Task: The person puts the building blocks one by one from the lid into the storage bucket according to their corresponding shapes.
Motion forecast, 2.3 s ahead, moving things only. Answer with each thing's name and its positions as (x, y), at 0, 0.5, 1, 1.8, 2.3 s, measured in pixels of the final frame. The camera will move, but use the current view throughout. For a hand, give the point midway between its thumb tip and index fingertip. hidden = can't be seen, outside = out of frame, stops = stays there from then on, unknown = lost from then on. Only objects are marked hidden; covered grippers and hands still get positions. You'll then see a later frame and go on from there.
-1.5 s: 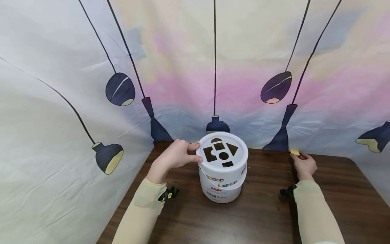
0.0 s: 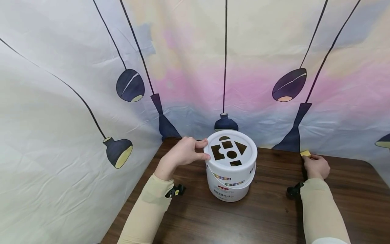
yellow wooden block: (305, 153) (306, 154) (306, 153) (249, 132) (225, 136)
right hand: (305, 157) (306, 158) (306, 154) (248, 131) (219, 134)

